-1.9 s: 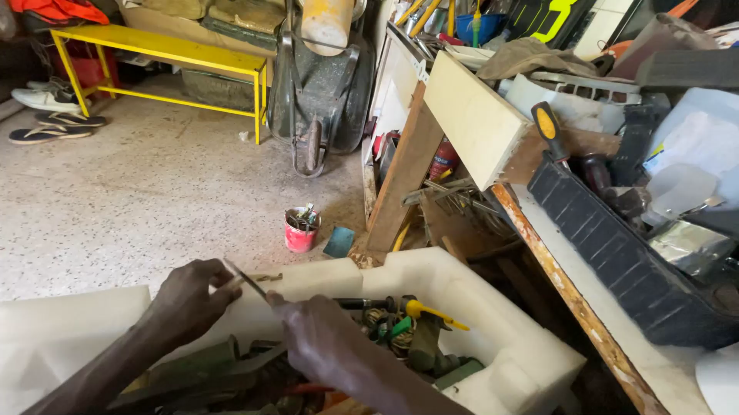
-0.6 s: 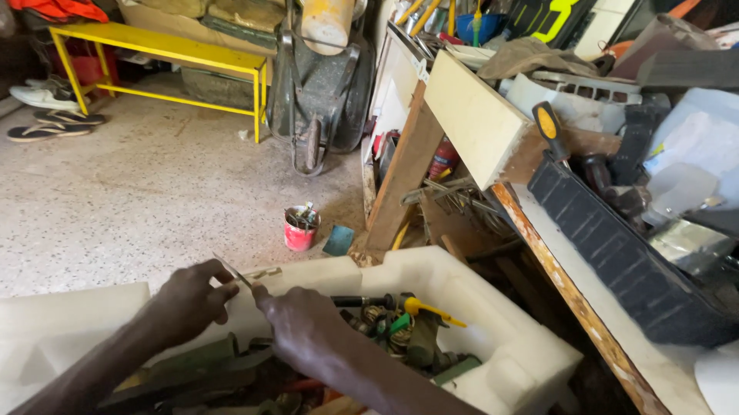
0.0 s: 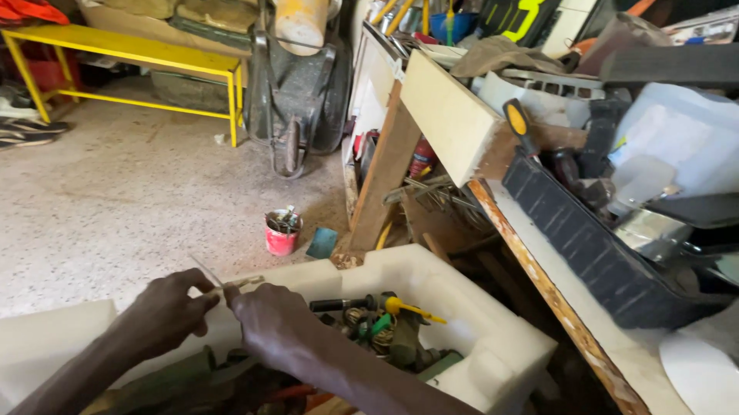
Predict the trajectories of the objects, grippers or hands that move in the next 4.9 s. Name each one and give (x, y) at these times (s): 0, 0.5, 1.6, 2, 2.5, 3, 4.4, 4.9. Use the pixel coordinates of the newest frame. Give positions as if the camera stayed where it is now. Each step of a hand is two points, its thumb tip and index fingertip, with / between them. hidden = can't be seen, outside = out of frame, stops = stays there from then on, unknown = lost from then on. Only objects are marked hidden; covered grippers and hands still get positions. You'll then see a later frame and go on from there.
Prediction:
hacksaw blade: (224, 288) (231, 291) (225, 283) (248, 303) (245, 298) (226, 292) (255, 311) (239, 304)
small clear plastic tube: (222, 289) (226, 287) (218, 292) (242, 293) (236, 287) (221, 282) (241, 287) (228, 283)
left hand: (215, 295)/(214, 302) (215, 298)/(213, 307) (216, 297)/(216, 298) (232, 302)/(228, 303) (220, 301)/(216, 297) (204, 300)/(197, 307) (226, 297)/(218, 302) (212, 291)/(207, 310)
right hand: (254, 324)/(233, 296) (264, 320)/(240, 295) (257, 307)/(237, 290) (281, 332)/(253, 302) (273, 323)/(251, 298) (263, 318)/(232, 293) (287, 346)/(260, 316) (275, 348)/(245, 304)

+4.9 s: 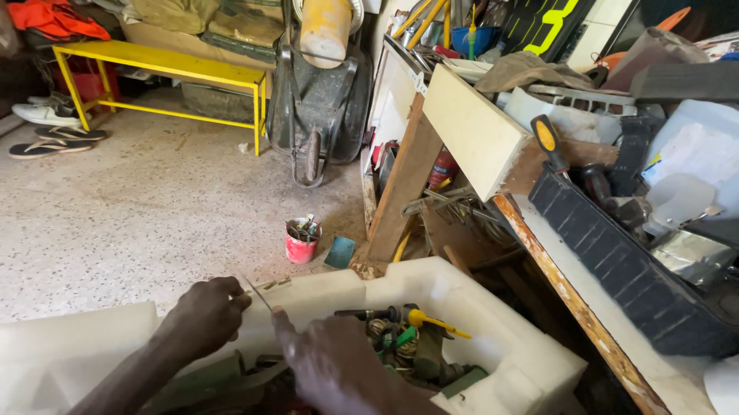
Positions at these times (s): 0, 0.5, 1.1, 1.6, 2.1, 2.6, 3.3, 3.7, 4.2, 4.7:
hacksaw blade: (273, 311) (243, 283) (285, 315) (265, 310) (249, 283) (292, 323) (269, 239) (299, 252) (261, 287) (314, 237)
small clear plastic tube: (259, 289) (243, 297) (275, 300) (259, 294) (249, 298) (274, 294) (256, 267) (258, 255) (260, 263) (266, 263)
left hand: (244, 297)/(238, 315) (238, 305)/(243, 299) (262, 308)/(256, 311) (241, 306)/(235, 312) (244, 304)/(239, 309) (261, 301)/(255, 307) (245, 282)/(246, 264) (247, 273)/(245, 253) (269, 266)/(260, 258) (251, 285)/(253, 256)
right hand: (306, 356)/(277, 311) (264, 310)/(259, 310) (315, 353)/(288, 315) (290, 353)/(266, 308) (272, 308)/(259, 294) (298, 344)/(294, 312) (266, 244)/(289, 270) (290, 235)/(283, 259) (257, 247)/(262, 276) (285, 227)/(305, 253)

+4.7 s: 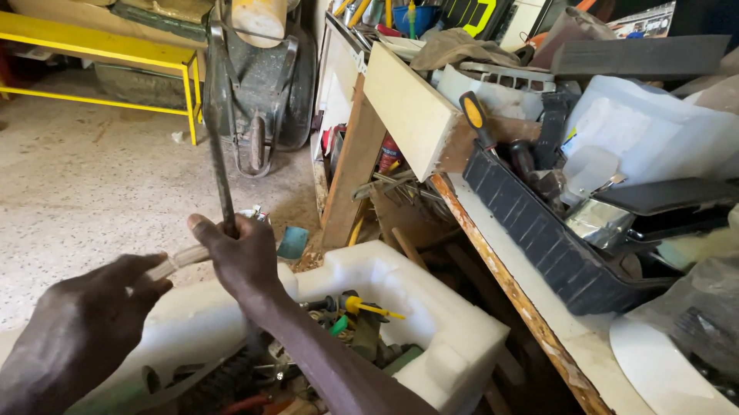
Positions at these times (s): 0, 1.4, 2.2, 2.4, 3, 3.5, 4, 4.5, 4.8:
hacksaw blade: (231, 228) (218, 230) (218, 231) (192, 274) (215, 265) (194, 260) (201, 262) (224, 254) (272, 282)
small clear plastic tube: (176, 262) (169, 272) (164, 268) (158, 264) (182, 280) (191, 289) (188, 309) (178, 308) (155, 302)
left hand: (160, 289)/(161, 256) (155, 302)/(151, 271) (151, 298)/(148, 271) (147, 289)/(139, 260) (171, 304)/(166, 278) (181, 308)/(184, 291) (171, 337)/(178, 313) (179, 322)/(186, 302) (153, 326)/(166, 299)
right hand: (194, 220)/(221, 247) (193, 229)/(210, 257) (191, 228)/(201, 257) (163, 245)/(187, 276) (186, 233)/(204, 256) (163, 254)/(170, 278) (184, 280)/(175, 280) (216, 270)/(233, 275) (222, 308)/(252, 303)

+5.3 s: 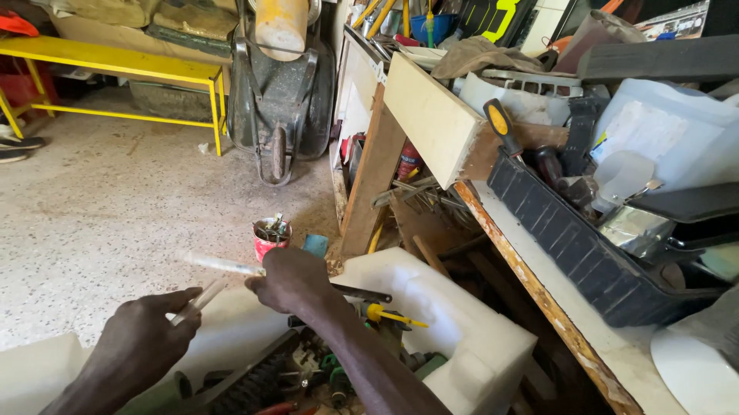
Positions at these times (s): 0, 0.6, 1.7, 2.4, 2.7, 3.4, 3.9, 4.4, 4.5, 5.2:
hacksaw blade: (289, 278) (229, 292) (203, 298) (228, 302) (229, 306) (216, 303) (216, 303) (238, 316) (236, 317) (214, 296)
left hand: (193, 316)/(200, 295) (191, 319)/(190, 300) (192, 310)/(191, 315) (202, 306)/(199, 309) (204, 302)/(202, 306) (198, 301)/(200, 307) (200, 303)/(196, 308) (195, 307)/(196, 312) (198, 303)/(199, 309) (201, 305)/(201, 310)
right hand: (242, 284)/(276, 281) (223, 299)/(239, 304) (225, 308)/(196, 301) (235, 306)/(207, 292) (239, 313)/(217, 293) (241, 322)/(213, 295) (242, 327)/(220, 314) (234, 315)/(216, 299) (232, 319)/(219, 296) (229, 313)/(220, 311)

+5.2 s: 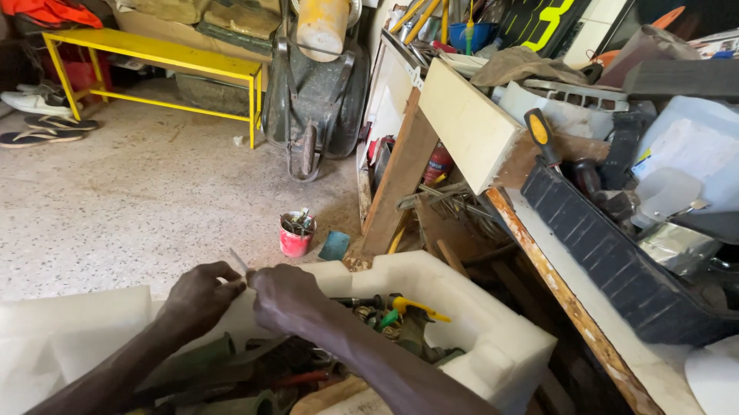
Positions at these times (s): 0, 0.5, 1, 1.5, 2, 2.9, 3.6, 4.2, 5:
hacksaw blade: (254, 277) (259, 281) (262, 284) (270, 287) (273, 290) (255, 281) (276, 289) (276, 293) (259, 280)
small clear plastic tube: (239, 280) (245, 283) (247, 283) (251, 284) (249, 284) (241, 286) (260, 280) (259, 282) (248, 288)
right hand: (267, 294)/(257, 291) (275, 295)/(269, 294) (276, 300)/(268, 293) (301, 306)/(271, 283) (309, 308)/(274, 287) (267, 290)/(257, 289) (295, 322)/(286, 308) (314, 325)/(277, 295) (272, 306)/(262, 292)

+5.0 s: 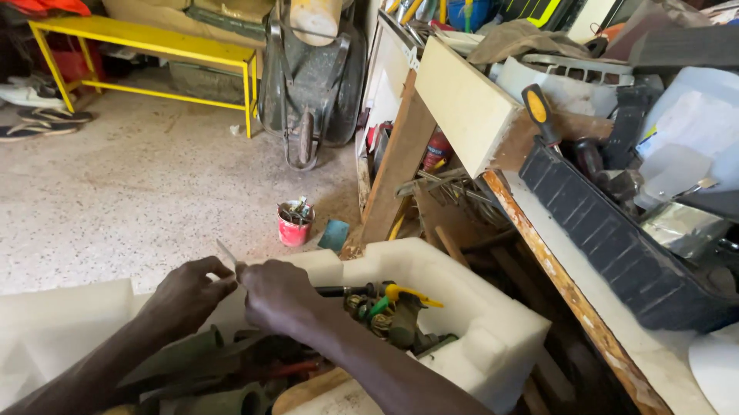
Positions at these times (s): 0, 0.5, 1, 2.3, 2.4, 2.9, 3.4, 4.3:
hacksaw blade: (242, 270) (243, 267) (245, 272) (260, 279) (268, 282) (263, 282) (255, 278) (340, 282)
small clear plastic tube: (232, 278) (231, 275) (233, 279) (245, 273) stops
right hand: (257, 296)/(246, 282) (255, 289)/(254, 288) (254, 303)/(260, 301) (291, 300)/(262, 274) (303, 305)/(270, 281) (276, 312)/(274, 305) (281, 299)/(259, 285) (308, 253)/(306, 215)

